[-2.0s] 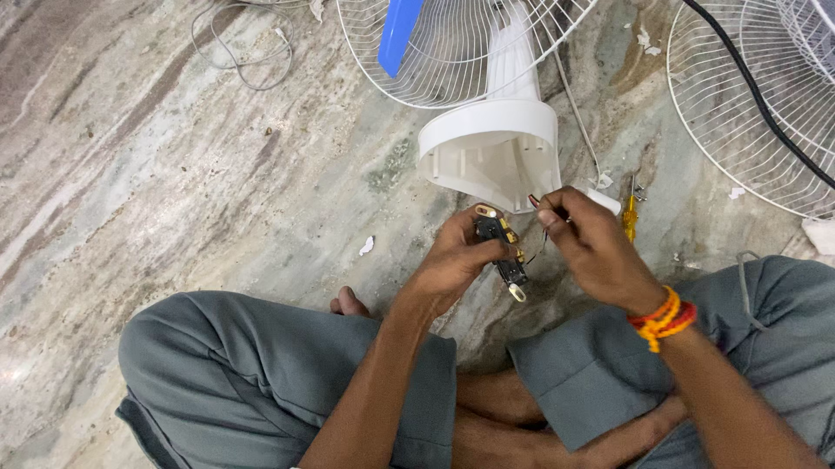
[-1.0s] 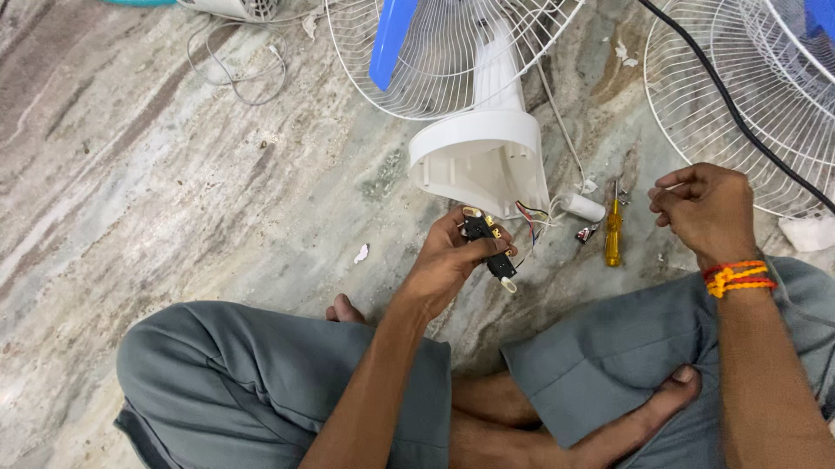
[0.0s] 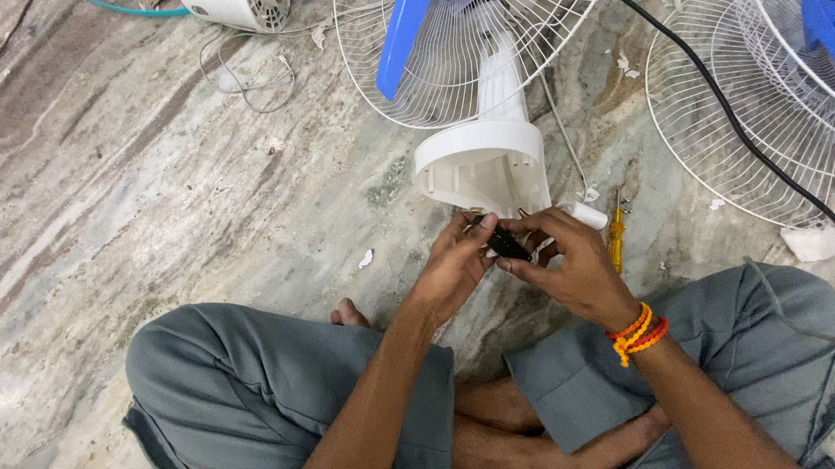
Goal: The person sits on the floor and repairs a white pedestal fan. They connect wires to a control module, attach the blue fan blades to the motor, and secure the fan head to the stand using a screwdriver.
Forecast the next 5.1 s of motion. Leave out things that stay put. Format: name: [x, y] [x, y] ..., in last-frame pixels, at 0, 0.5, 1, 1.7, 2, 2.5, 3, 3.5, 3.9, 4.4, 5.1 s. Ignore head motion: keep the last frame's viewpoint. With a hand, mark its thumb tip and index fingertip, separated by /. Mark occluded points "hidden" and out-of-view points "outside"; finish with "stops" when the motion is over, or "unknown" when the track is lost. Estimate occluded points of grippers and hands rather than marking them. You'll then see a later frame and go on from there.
black push-button switch module: [504, 241] [502, 238] [521, 252] [524, 265] [522, 262] [513, 248] [605, 214] [592, 174] [601, 156] [609, 144] [609, 144]
left hand: [487, 218]/[496, 209] [509, 248]/[506, 231] [516, 261]/[515, 241] [519, 268]/[526, 250] [516, 267]/[520, 240] [520, 262]/[521, 245] [508, 262]/[512, 236] [498, 249]/[502, 231] [496, 241]/[498, 227] [483, 223]/[476, 221] [529, 253]/[529, 218]
right hand: [504, 265]/[509, 223] [536, 254]/[530, 230] [552, 245]/[539, 242] [645, 195]/[632, 205] [713, 182]/[712, 189] [542, 270]/[536, 242] [645, 206]/[634, 197] [613, 180]/[610, 182] [620, 171]/[623, 163] [576, 205]/[578, 200] [568, 256]/[556, 222]

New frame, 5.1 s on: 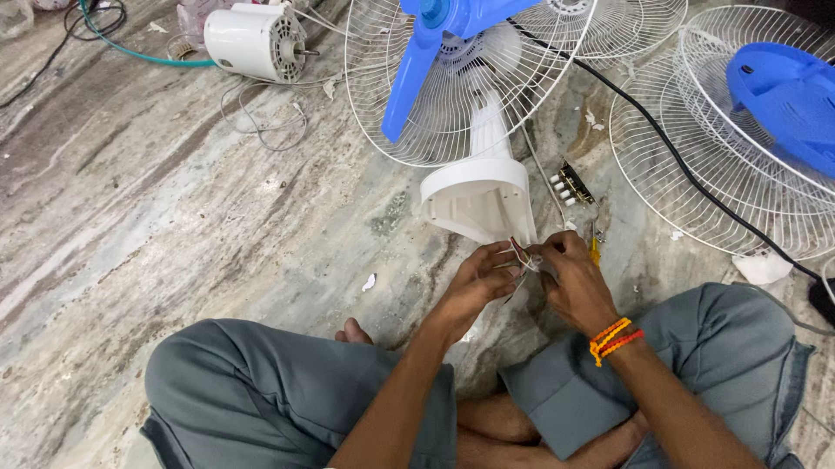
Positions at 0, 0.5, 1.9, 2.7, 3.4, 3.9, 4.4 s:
white capacitor with wires: hidden hidden [519, 297] [490, 306] [493, 297] [501, 286] [537, 272]
left hand: [510, 272]/[509, 244] [512, 250]/[519, 253] [516, 254]/[521, 249] [514, 247]/[518, 252] [506, 249]/[511, 250] [499, 246]/[507, 244] [490, 242]/[504, 240]
right hand: [543, 277]/[532, 247] [530, 269]/[527, 258] [538, 263]/[534, 251] [543, 255]/[534, 245] [538, 268]/[527, 246] [516, 291]/[515, 263] [540, 263]/[532, 246]

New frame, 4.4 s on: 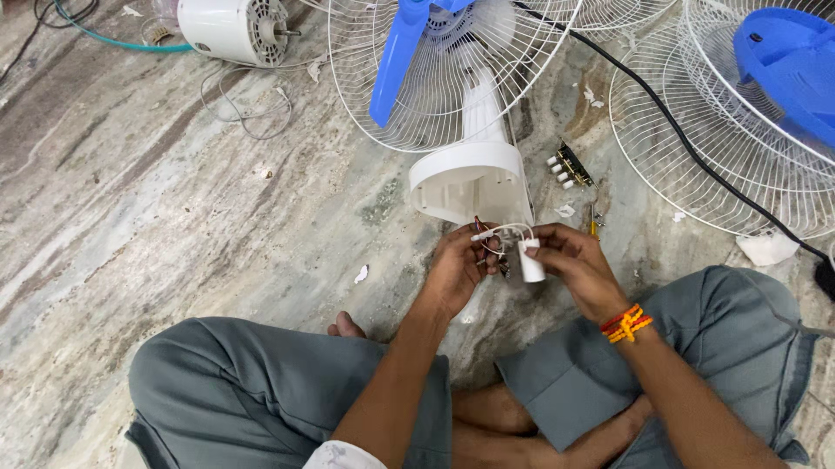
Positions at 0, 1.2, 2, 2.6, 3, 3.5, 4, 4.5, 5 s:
white fan with blue blades: [475, 76] [475, 76] [469, 62] [459, 38] [460, 39] [460, 42] [462, 41] [465, 38] [449, 42]
white capacitor with wires: [531, 261] [537, 258] [527, 268] [491, 291] stops
left hand: [480, 232]/[495, 230] [487, 227]/[501, 239] [456, 212]/[444, 203] [448, 194]/[445, 179] [448, 196]/[444, 179] [451, 200]/[450, 189] [454, 203]/[451, 188] [454, 203]/[448, 187] [419, 184]/[424, 172]
right hand: [533, 252]/[525, 235] [536, 238]/[526, 246] [512, 237]/[514, 228] [484, 203]/[484, 204] [475, 209]/[477, 216] [483, 216]/[482, 223] [485, 213]/[488, 217] [499, 236]/[503, 235] [536, 245]/[543, 233]

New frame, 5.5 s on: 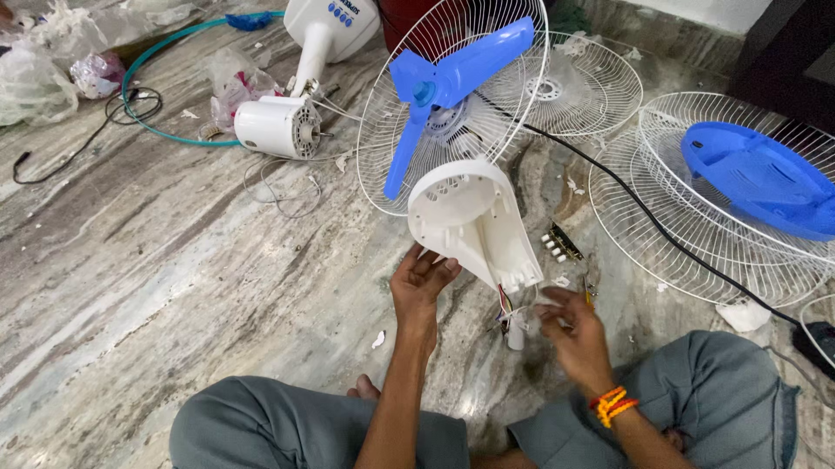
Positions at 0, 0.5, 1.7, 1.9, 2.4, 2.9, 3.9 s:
white fan with blue blades: [457, 143] [467, 141] [479, 152] [479, 149] [497, 151] [500, 157] [484, 201]
left hand: [455, 264]/[433, 236] [441, 280]/[443, 249] [465, 269]/[479, 279] [503, 267]/[509, 270] [406, 233]/[396, 224] [384, 205]/[358, 196] [357, 294]/[355, 302]
right hand: [548, 315]/[551, 288] [590, 270]/[601, 252] [533, 187]/[549, 176] [546, 213]/[575, 194] [573, 251]/[592, 233] [604, 245]/[618, 228] [604, 226]/[633, 205]

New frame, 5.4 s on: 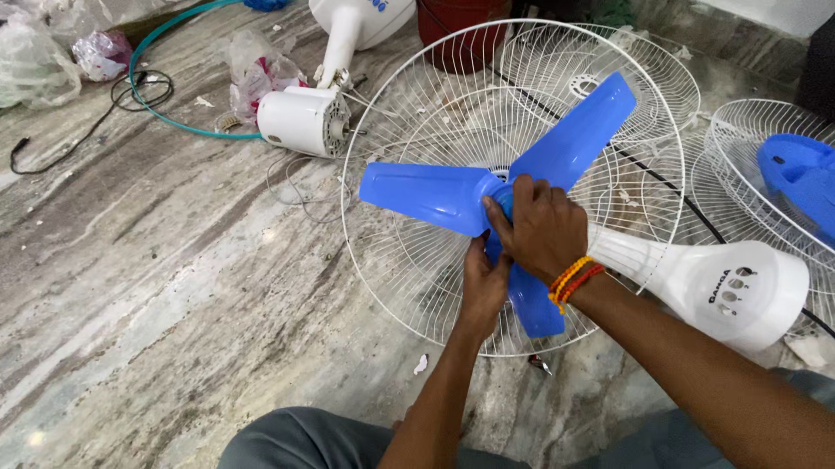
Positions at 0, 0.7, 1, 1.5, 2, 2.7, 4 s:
white fan with blue blades: [548, 221] [532, 224] [527, 221] [523, 225] [522, 227] [535, 238] [533, 219]
left hand: [511, 246]/[502, 223] [483, 223]/[490, 215] [479, 220]/[487, 212] [474, 211]/[486, 219] [461, 207]/[448, 200] [495, 206]/[469, 216] [494, 172]/[475, 193]
right hand: [486, 203]/[523, 200] [486, 214]/[528, 205] [483, 213]/[524, 198] [491, 220]/[514, 194] [477, 213]/[510, 184] [523, 201]/[544, 192] [527, 205]/[546, 193]

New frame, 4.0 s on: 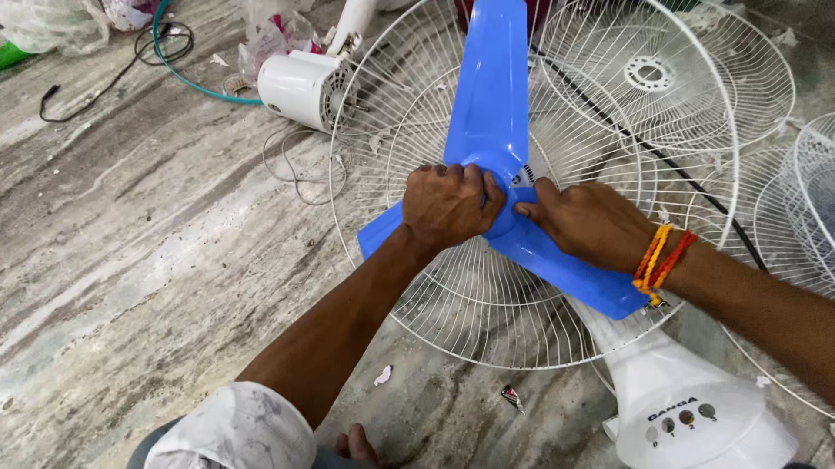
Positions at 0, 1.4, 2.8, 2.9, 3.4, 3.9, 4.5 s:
white fan with blue blades: [528, 234] [555, 235] [526, 217] [525, 211] [537, 211] [567, 204] [579, 267]
yellow screwdriver: [545, 428] [545, 428] outside outside [735, 209] [782, 170] [651, 290]
left hand: [488, 175]/[465, 196] [571, 214]/[469, 162] [401, 243]/[362, 231] [393, 249]/[354, 237] [358, 222]/[374, 226] [386, 213]/[396, 203] [411, 189]/[420, 189]
right hand: [524, 217]/[552, 204] [723, 343]/[735, 356] outside outside/[815, 246] [697, 201]/[720, 231] [727, 164]/[730, 158] [638, 242]/[652, 248]

